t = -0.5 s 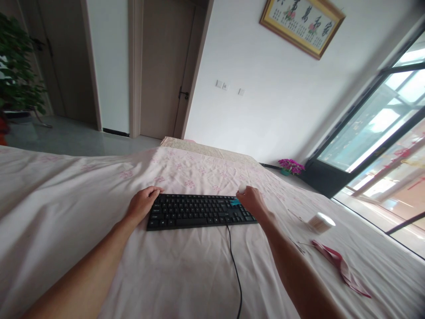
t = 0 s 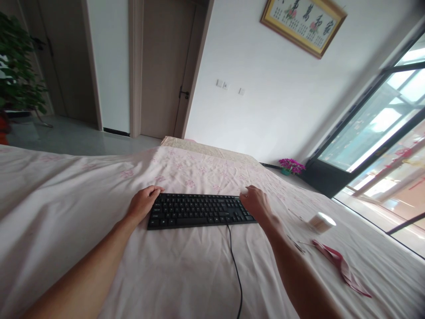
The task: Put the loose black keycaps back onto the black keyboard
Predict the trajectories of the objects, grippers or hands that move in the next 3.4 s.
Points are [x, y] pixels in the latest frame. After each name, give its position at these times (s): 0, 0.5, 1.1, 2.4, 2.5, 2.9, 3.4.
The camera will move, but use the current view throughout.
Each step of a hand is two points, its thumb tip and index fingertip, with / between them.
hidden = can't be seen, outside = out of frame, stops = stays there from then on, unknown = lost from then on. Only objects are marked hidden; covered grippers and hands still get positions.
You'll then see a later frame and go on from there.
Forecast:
white brush with teal bristles: [244, 193] [211, 200] [204, 199] [202, 197] [202, 197] [197, 206] hidden
right hand: [241, 194]/[243, 197] [212, 193]/[212, 198] [204, 193]/[204, 198] unknown

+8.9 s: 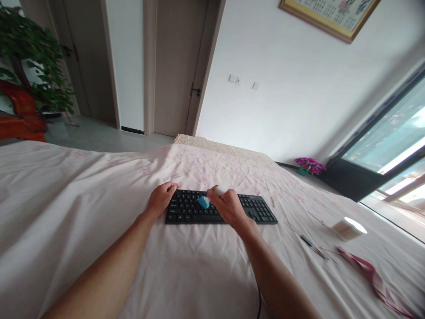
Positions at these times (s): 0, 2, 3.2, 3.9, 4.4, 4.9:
white brush with teal bristles: hidden [201, 194] [188, 200] [187, 203] [253, 201] hidden

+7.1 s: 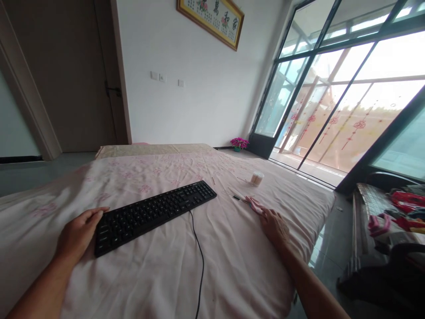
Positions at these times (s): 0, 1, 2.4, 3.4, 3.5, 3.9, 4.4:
black keyboard: [161, 212] [161, 212] [161, 212] [166, 210] [166, 214] [179, 218] [179, 218]
right hand: [261, 213]/[260, 208] [260, 215]/[263, 211] [260, 213]/[260, 206] [214, 190]/[214, 187] [217, 189]/[217, 189] [234, 190]/[232, 187] [237, 190]/[233, 189]

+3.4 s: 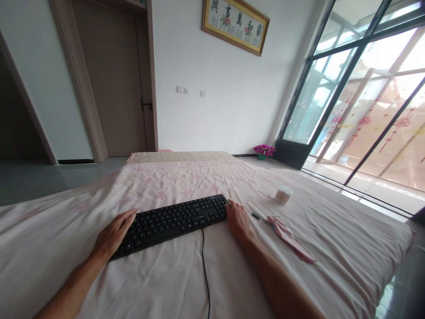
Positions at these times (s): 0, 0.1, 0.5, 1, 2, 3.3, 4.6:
black keyboard: [176, 222] [176, 226] [188, 233] [189, 233] [189, 233] [202, 230] [207, 227]
wire keycap puller with black handle: [260, 218] [260, 218] hidden hidden [248, 197] [218, 206] [157, 209]
left hand: [132, 215]/[137, 211] [133, 216]/[139, 212] [138, 219]/[143, 216] [136, 218]/[141, 215] [139, 218]/[144, 214] [154, 217]/[162, 211] [141, 213]/[148, 212]
right hand: [228, 206]/[229, 202] [231, 206]/[232, 205] [252, 209]/[250, 205] [256, 209]/[251, 206] [246, 200]/[247, 199] [215, 204]/[214, 203] [150, 207]/[155, 204]

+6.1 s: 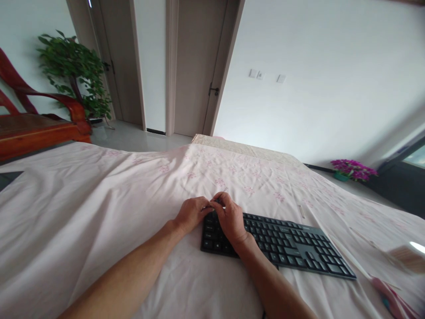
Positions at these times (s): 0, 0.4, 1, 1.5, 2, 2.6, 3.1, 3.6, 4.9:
wire keycap puller with black handle: [216, 203] [219, 203] [221, 200] [225, 198] [226, 199] [226, 202] [225, 205] [225, 203] [235, 199]
black keycap: hidden hidden [215, 205] [207, 194] [209, 193] [208, 194] [208, 194] [208, 194] hidden
left hand: [214, 209]/[215, 210] [215, 207]/[214, 209] [213, 207]/[215, 203] [203, 196]/[207, 192] [203, 195]/[208, 189] [208, 192]/[210, 194] [220, 212]/[222, 207] [223, 211]/[224, 210] [219, 208]/[220, 202]
right hand: [214, 201]/[214, 200] [216, 201]/[216, 201] [221, 197]/[223, 196] [226, 195]/[228, 193] [227, 195]/[228, 194] [226, 196]/[227, 196] [227, 199]/[228, 199] [224, 201]/[223, 200] [236, 195]/[235, 194]

